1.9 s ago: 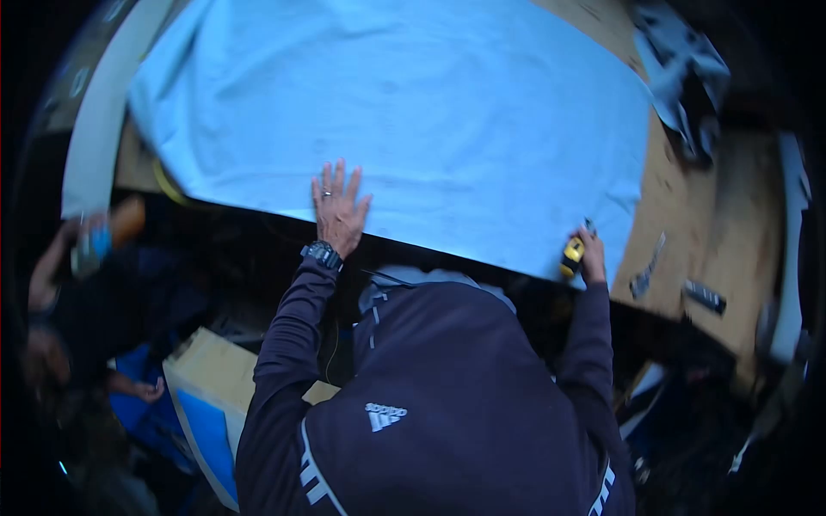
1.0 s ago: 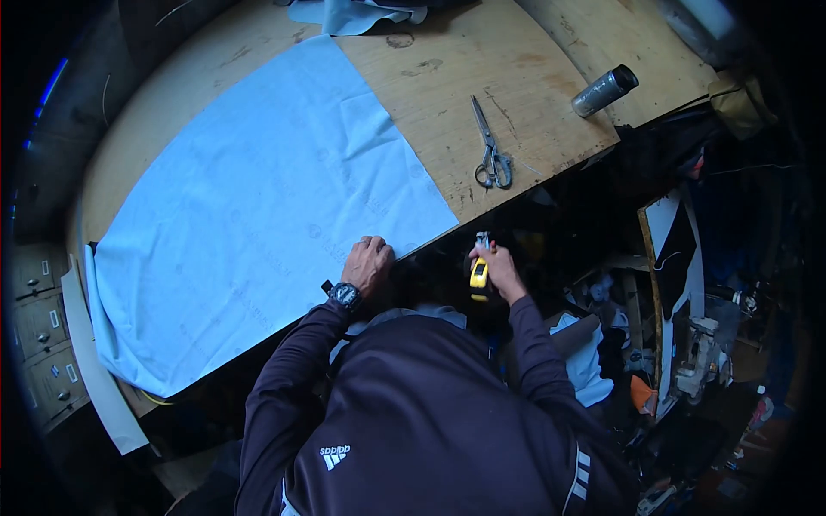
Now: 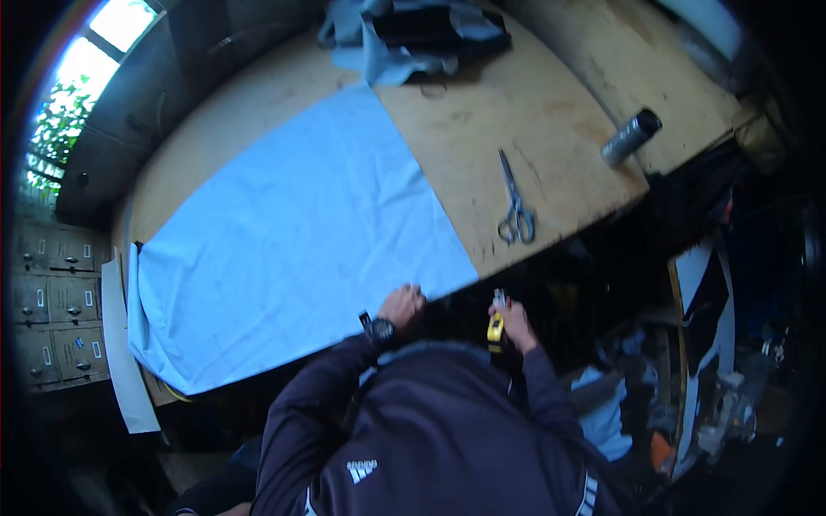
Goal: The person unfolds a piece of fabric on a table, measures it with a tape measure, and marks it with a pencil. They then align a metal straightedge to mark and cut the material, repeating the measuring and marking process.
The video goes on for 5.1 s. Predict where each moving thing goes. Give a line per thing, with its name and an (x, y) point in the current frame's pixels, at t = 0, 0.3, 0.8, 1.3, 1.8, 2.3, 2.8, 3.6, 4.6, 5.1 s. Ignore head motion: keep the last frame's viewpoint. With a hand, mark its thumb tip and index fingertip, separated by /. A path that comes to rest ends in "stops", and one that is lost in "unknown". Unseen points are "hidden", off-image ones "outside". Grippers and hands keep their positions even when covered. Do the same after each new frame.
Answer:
yellow and black tape measure: (496, 330) (498, 331) (473, 306) (395, 289) (344, 310) (293, 304) (353, 159) (351, 121) (375, 110) (385, 126)
short yellow pencil: hidden hidden hidden hidden hidden (556, 156) hidden hidden (430, 104) (480, 151)
left hand: (417, 306)/(415, 304) (418, 309)/(416, 304) (435, 315)/(436, 297) (391, 290)/(396, 272) (343, 314)/(349, 316) (304, 304)/(304, 297) (360, 153)/(357, 160) (355, 115)/(352, 120) (380, 105)/(374, 110) (394, 121)/(382, 130)
right hand: (494, 302)/(492, 312) (496, 304)/(493, 316) (469, 274)/(464, 287) (395, 265)/(389, 279) (346, 283)/(345, 292) (564, 125)/(552, 130) (495, 147)/(492, 163) (470, 109)/(469, 106) (436, 105)/(426, 90) (459, 112)/(453, 93)

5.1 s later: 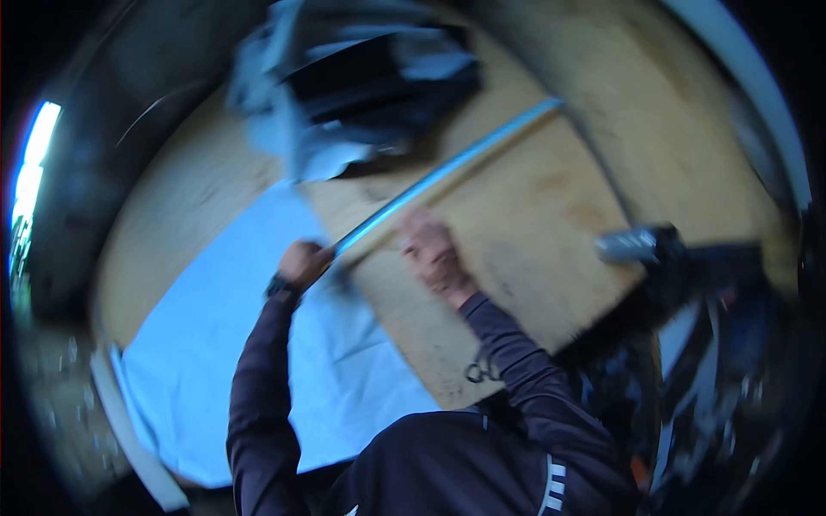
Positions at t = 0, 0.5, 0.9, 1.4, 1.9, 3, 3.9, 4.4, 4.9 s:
yellow and black tape measure: (323, 258) (331, 411) (363, 384) (360, 378) (337, 444) (422, 406) stops
short yellow pencil: (443, 298) (508, 378) (503, 387) (526, 370) hidden (472, 431) (446, 393) stops
left hand: (332, 253)/(320, 260) (343, 398)/(337, 399) (375, 380)/(366, 377) (370, 377)/(362, 375) (351, 440)/(345, 439) (427, 409)/(419, 404) stops
right hand: (413, 249)/(402, 228) (510, 380)/(509, 368) (505, 390)/(504, 377) (525, 378)/(525, 370) (527, 392)/(527, 389) (467, 436)/(462, 427) (432, 402)/(436, 399) stops

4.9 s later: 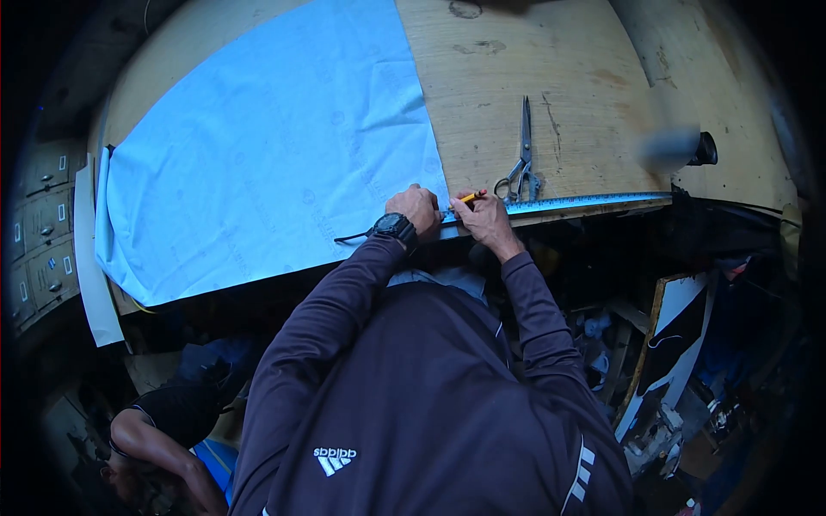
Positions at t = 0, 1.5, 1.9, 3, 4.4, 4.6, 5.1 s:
yellow and black tape measure: (432, 213) (239, 201) (241, 212) stops
short yellow pencil: (470, 197) (372, 197) (242, 220) (153, 253) (221, 260) (236, 264) (246, 296)
long metal straightedge: hidden (66, 208) (66, 208) (89, 259) (66, 237) (92, 249) (154, 222)
left hand: (440, 213)/(432, 212) (256, 198)/(242, 180) (180, 258)/(173, 252) (118, 316)/(112, 312) (73, 299)/(85, 305) (92, 270)/(106, 277) (185, 210)/(188, 213)
right hand: (455, 200)/(459, 208) (352, 198)/(356, 195) (229, 221)/(232, 218) (151, 257)/(159, 249) (213, 263)/(215, 259) (224, 266)/(228, 263) (225, 317)/(246, 282)

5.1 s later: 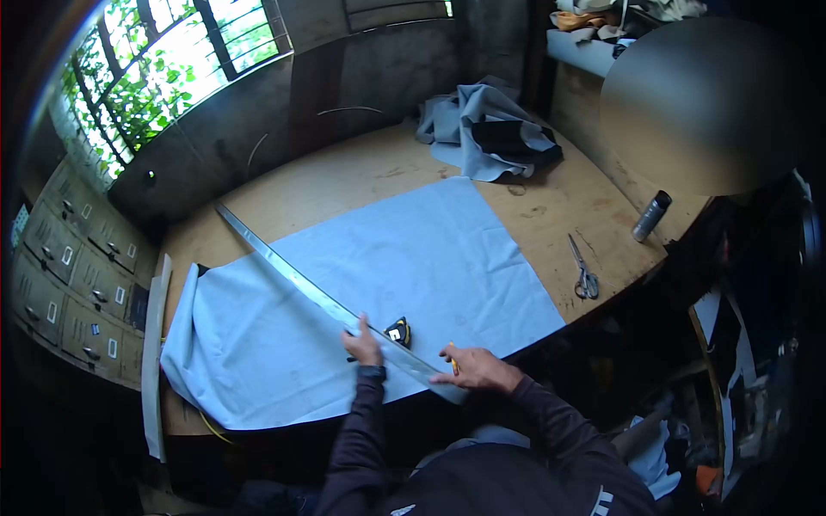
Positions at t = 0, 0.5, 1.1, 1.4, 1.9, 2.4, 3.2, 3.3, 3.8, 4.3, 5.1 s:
short yellow pencil: (453, 364) (585, 438) (622, 436) (605, 378) (595, 399) (596, 389) stops
long metal straightedge: (336, 311) (470, 326) (574, 280) (562, 260) (554, 276) (555, 311) (557, 286) (558, 279) (558, 271) (559, 273) (560, 303)
left hand: (361, 314)/(354, 322) (472, 330)/(471, 334) (563, 324)/(554, 328) (547, 268)/(542, 268) (524, 291)/(511, 290) (516, 260)/(506, 244) (513, 262)/(504, 244) (517, 262)/(507, 244) (519, 262)/(507, 243) (519, 261)/(509, 243) (527, 278)/(511, 244)
right hand: (433, 383)/(446, 359) (568, 451)/(578, 434) (606, 441)/(615, 429) (587, 384)/(602, 381) (575, 404)/(590, 400) (579, 393)/(591, 386) (580, 389)/(592, 385) stops

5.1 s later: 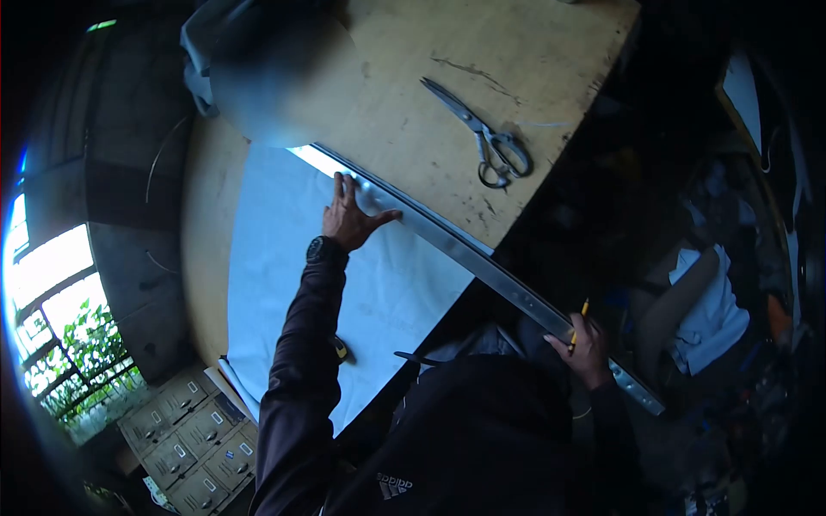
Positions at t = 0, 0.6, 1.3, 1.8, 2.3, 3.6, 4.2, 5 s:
short yellow pencil: (580, 322) (559, 292) (344, 150) (309, 135) (303, 138) (334, 151) (314, 134) (366, 175)
long metal straightedge: (454, 248) (427, 235) (377, 205) (346, 191) (340, 186) (355, 194) (360, 198) (365, 203)
right hand: (549, 338)/(571, 318) (549, 288)/(548, 265) (342, 147)/(345, 149) (304, 133)/(309, 133) (300, 129)/(308, 133) (334, 150)/(339, 151) (308, 135)/(326, 136) (372, 174)/(375, 172)

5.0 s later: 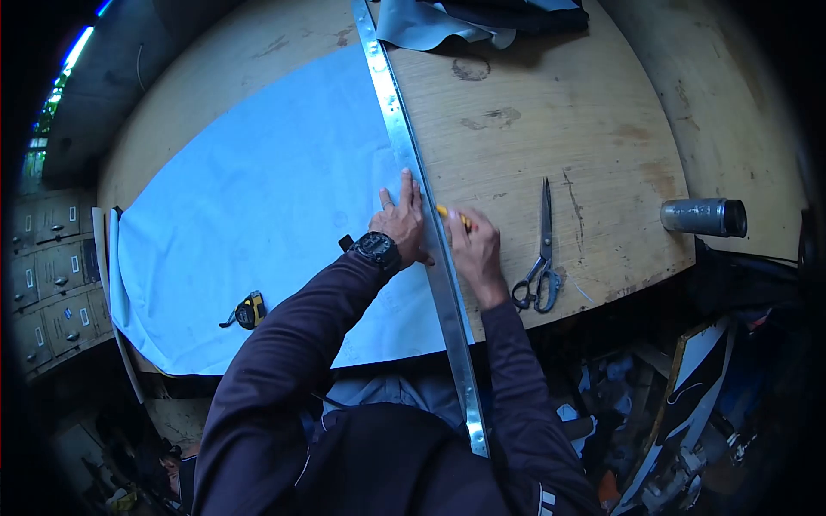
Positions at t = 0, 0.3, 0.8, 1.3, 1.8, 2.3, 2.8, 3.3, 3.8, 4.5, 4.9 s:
short yellow pencil: (453, 217) (459, 208) (463, 240) (470, 276) (475, 297) (546, 293) (611, 288) (662, 283) (586, 205) stops
long metal straightedge: (434, 241) (435, 245) (439, 266) (444, 286) (445, 295) (446, 304) (620, 253) (645, 219) (646, 257) stops
large metal scissors: (543, 253) (543, 253) (543, 253) (543, 253) (543, 253) (543, 253) (543, 253) (543, 253) (543, 253) (537, 346) (487, 397)
right hand: (455, 218)/(453, 215) (460, 211)/(456, 206) (465, 247)/(464, 240) (472, 283)/(471, 278) (476, 309)/(475, 303) (482, 394)/(479, 387) (582, 402)/(570, 401) (651, 286)/(652, 283) (559, 282)/(568, 265) (523, 386)/(522, 378) (472, 423)/(487, 423)

